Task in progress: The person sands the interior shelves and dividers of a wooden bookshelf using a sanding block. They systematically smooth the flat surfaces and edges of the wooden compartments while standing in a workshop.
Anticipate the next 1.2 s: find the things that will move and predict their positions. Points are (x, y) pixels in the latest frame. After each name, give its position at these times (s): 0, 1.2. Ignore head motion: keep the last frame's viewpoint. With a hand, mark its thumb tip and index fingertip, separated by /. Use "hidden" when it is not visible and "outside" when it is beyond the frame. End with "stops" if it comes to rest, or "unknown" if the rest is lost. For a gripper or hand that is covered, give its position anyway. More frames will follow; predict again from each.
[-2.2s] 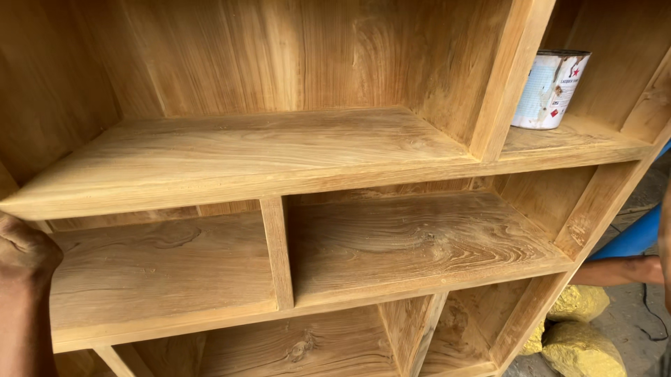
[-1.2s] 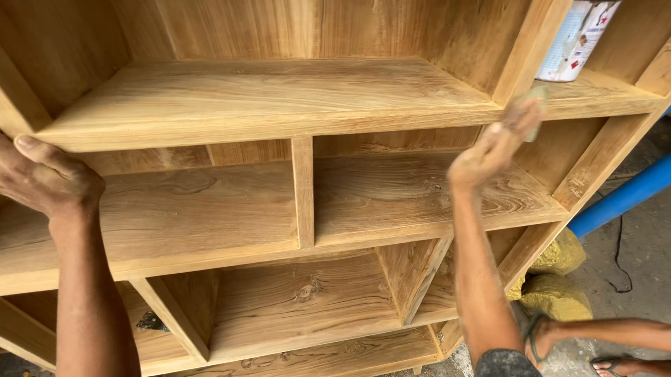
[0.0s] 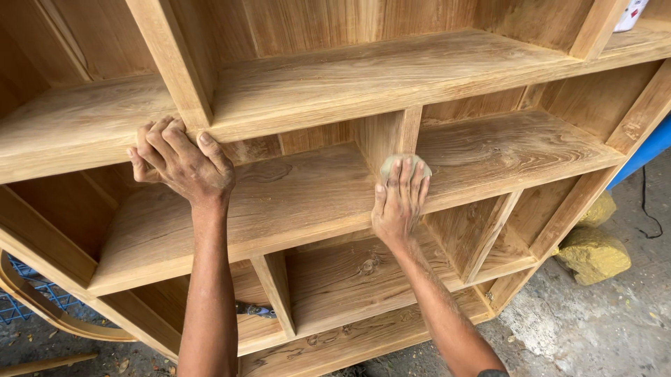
folded pale green sandpaper: (405, 171) (396, 141)
right hand: (381, 181)/(399, 153) (378, 156)/(396, 124)

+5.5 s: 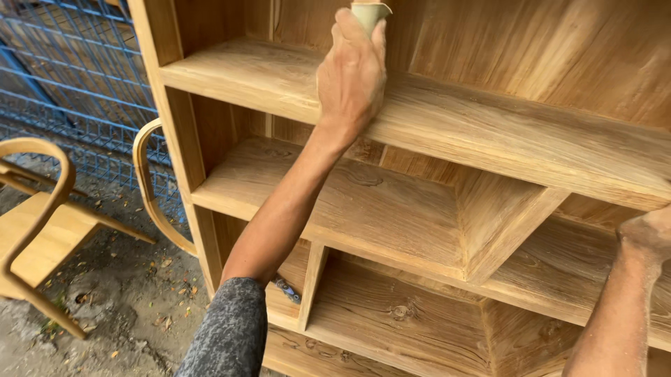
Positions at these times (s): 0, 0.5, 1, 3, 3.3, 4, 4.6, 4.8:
folded pale green sandpaper: (370, 15) hidden hidden (360, 79) (345, 37) (351, 88) outside (347, 108)
left hand: (377, 29)/(363, 36) (379, 5)/(375, 9) (365, 21)/(369, 29) (383, 87)/(338, 46) (376, 49)/(365, 27) (365, 130)/(364, 96) outside (355, 151)/(360, 114)

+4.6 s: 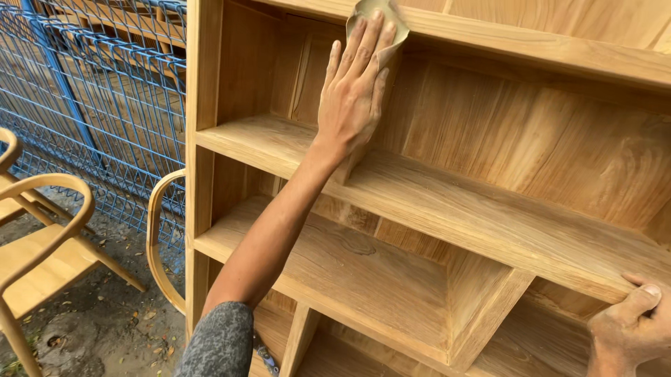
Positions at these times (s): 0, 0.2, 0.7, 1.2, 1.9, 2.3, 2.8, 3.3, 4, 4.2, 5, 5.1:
folded pale green sandpaper: (377, 25) (337, 185) (332, 178) (359, 197) (387, 227) (551, 273) (595, 285) (615, 303) outside (608, 271) (561, 248) (555, 250)
left hand: (385, 74)/(394, 28) (340, 220)/(347, 191) (348, 209)/(341, 180) (383, 221)/(370, 199) (408, 247)/(398, 231) (543, 320)/(565, 290) (412, 229)/(414, 212) (416, 221)/(413, 216) (413, 219)/(406, 217) stops
right hand: (659, 298)/(626, 284) (652, 294)/(623, 304) (651, 305)/(621, 293) (658, 298)/(623, 285) (659, 315)/(639, 286) (552, 317)/(567, 280) (555, 299)/(605, 265) (577, 316)/(624, 289) (666, 330)/(648, 292) (624, 312)/(599, 280) (542, 292)/(520, 244) (551, 292)/(536, 248)

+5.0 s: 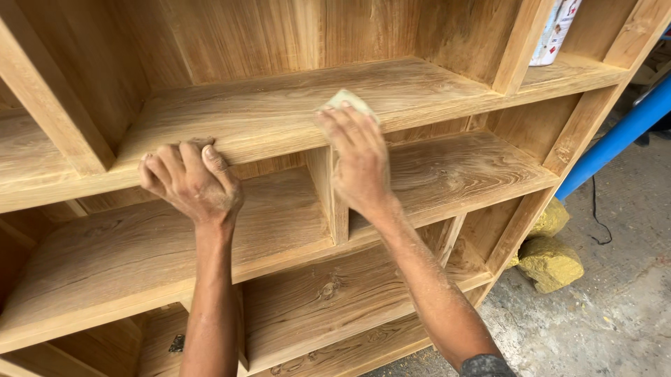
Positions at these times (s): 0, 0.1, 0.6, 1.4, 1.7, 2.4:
folded pale green sandpaper: (349, 107) (346, 111) (439, 94) (456, 97) (279, 129) (311, 109)
left hand: (209, 157)/(204, 157) (209, 159)/(207, 155) (213, 158)/(212, 158) (208, 156)/(208, 162) (198, 161)/(206, 160) (4, 188)/(32, 166)
right hand: (355, 153)/(318, 123) (360, 149)/(331, 118) (424, 127)/(434, 94) (454, 133)/(434, 101) (304, 172)/(270, 134) (281, 139)/(283, 132)

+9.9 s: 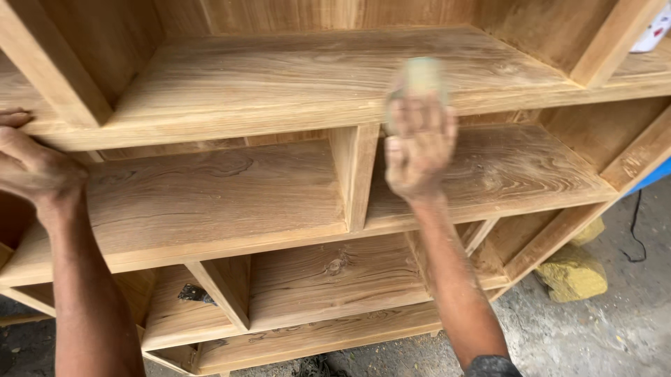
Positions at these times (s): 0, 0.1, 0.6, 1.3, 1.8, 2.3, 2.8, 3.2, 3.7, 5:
folded pale green sandpaper: (419, 86) (502, 79) (177, 107) (474, 67) (547, 65) (508, 60) (284, 93) (357, 83) (420, 54) (418, 74)
right hand: (388, 148)/(388, 116) (435, 132)/(457, 92) (205, 162)/(203, 122) (460, 90)/(454, 92) (535, 68)/(512, 82) (496, 82)/(482, 89) (289, 125)/(294, 109) (346, 105)/(347, 132) (406, 88)/(391, 106) (421, 87)/(406, 83)

